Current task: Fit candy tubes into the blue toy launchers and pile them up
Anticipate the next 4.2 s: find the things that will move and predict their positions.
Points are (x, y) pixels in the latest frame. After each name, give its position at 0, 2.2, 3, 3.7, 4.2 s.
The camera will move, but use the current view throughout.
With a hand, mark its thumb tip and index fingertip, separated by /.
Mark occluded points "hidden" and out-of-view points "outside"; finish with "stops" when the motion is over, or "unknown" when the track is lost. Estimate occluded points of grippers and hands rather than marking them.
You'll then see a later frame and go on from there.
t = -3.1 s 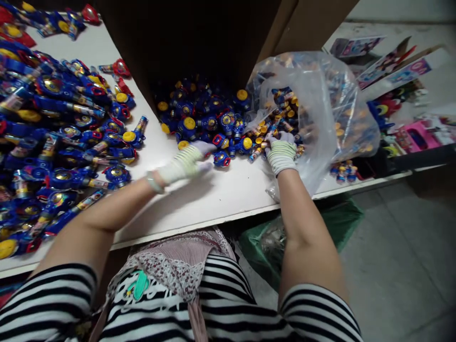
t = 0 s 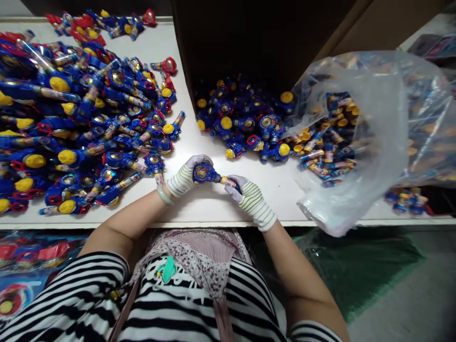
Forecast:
blue toy launcher: (234, 151) (234, 151) (236, 163) (219, 156) (221, 157)
candy tube with yellow cap: hidden (297, 164) (245, 175) (231, 183) (232, 183)
left hand: (208, 171)/(207, 163) (226, 155)/(232, 141) (236, 174)/(239, 158) (227, 158)/(221, 149) (231, 167)/(220, 145)
right hand: (226, 185)/(224, 177) (287, 166)/(290, 161) (244, 176)/(244, 173) (229, 186)/(230, 181) (231, 178)/(222, 188)

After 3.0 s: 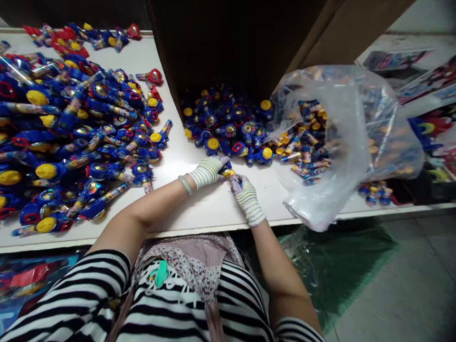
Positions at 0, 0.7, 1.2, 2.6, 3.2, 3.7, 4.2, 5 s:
blue toy launcher: (224, 167) (207, 162) (208, 163) hidden hidden hidden hidden hidden
blue toy launcher: hidden hidden hidden (213, 147) (206, 166) (203, 169) (202, 167) hidden
candy tube with yellow cap: (234, 179) (220, 187) (221, 188) hidden hidden hidden hidden hidden
candy tube with yellow cap: hidden hidden hidden (289, 157) (246, 185) (219, 185) (216, 184) hidden
left hand: (225, 178)/(227, 162) (214, 164)/(209, 155) (218, 172)/(207, 151) unknown
right hand: (232, 180)/(233, 177) (218, 191)/(219, 185) (218, 182)/(211, 193) (288, 159)/(294, 154) (244, 185)/(247, 181) (216, 189)/(217, 183) (208, 184)/(212, 185) (246, 168)/(247, 161)

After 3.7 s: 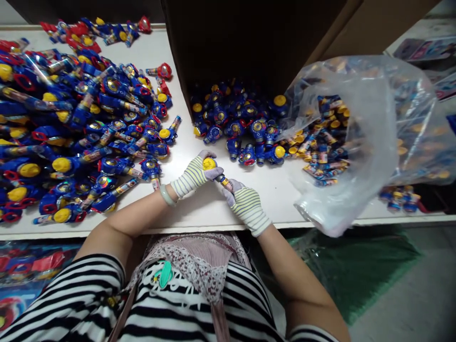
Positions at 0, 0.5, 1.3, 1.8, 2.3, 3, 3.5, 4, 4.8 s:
blue toy launcher: (233, 147) (233, 147) (233, 147) (233, 147) (227, 157) (219, 170) hidden hidden hidden
blue toy launcher: (247, 155) (247, 155) (247, 155) (247, 155) (247, 155) (247, 155) (247, 155) (247, 155) (213, 161)
candy tube with yellow cap: hidden hidden hidden (286, 169) (253, 184) (234, 188) hidden hidden hidden
right hand: (224, 188)/(225, 182) (217, 183)/(220, 184) (256, 168)/(256, 161) (282, 171)/(285, 164) (248, 186)/(247, 177) (227, 188)/(226, 190) (268, 174)/(270, 164) (303, 147)/(301, 142) (222, 181)/(223, 174)

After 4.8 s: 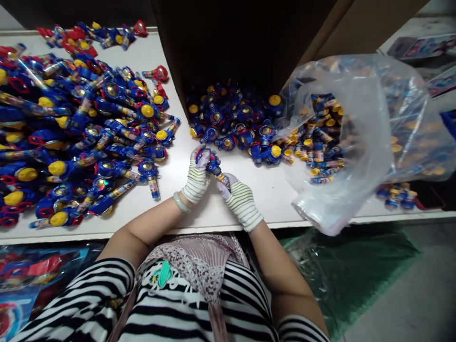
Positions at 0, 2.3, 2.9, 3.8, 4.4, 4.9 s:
blue toy launcher: hidden hidden (211, 156) (214, 168) (211, 168) (180, 150)
candy tube with yellow cap: hidden hidden (264, 178) (228, 183) (221, 195) (203, 172)
left hand: (210, 151)/(208, 147) (224, 147)/(222, 131) (214, 154)/(215, 143) (215, 159)/(218, 154) (215, 163)/(217, 156) (192, 151)/(194, 144)
right hand: (218, 182)/(219, 175) (283, 159)/(287, 158) (258, 181)/(262, 176) (222, 185)/(225, 184) (219, 181)/(213, 195) (227, 176)/(220, 179)

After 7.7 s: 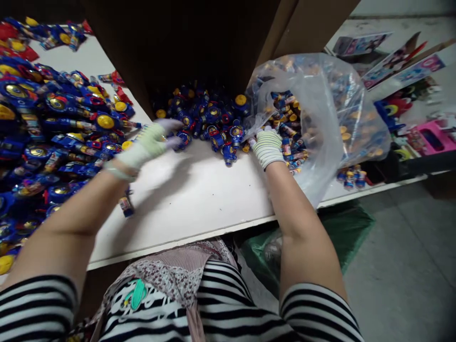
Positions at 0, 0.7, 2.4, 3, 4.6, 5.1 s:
blue toy launcher: (182, 141) (194, 171) hidden hidden hidden hidden
blue toy launcher: hidden hidden hidden (204, 169) (184, 180) hidden
candy tube with yellow cap: hidden hidden (253, 146) (225, 183) (204, 204) hidden
left hand: (190, 142)/(193, 129) (203, 175)/(200, 165) unknown
right hand: (250, 139)/(255, 133) (225, 179)/(224, 170) (256, 152)/(254, 145) (224, 186)/(222, 182) (201, 190)/(197, 204) (206, 173)/(203, 170)

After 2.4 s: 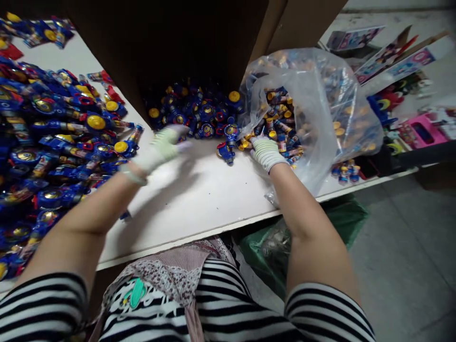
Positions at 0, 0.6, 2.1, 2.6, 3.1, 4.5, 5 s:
blue toy launcher: hidden (199, 167) (178, 179) hidden hidden hidden hidden
blue toy launcher: (226, 152) (226, 152) (226, 152) (226, 152) (226, 152) (174, 171) hidden
candy tube with yellow cap: (249, 143) (220, 181) (199, 203) hidden hidden hidden hidden
right hand: (251, 149)/(249, 141) (219, 184)/(218, 180) (196, 189)/(192, 204) (200, 172)/(198, 169) (250, 128)/(254, 123) (191, 187)/(195, 188) (228, 164)/(227, 157)

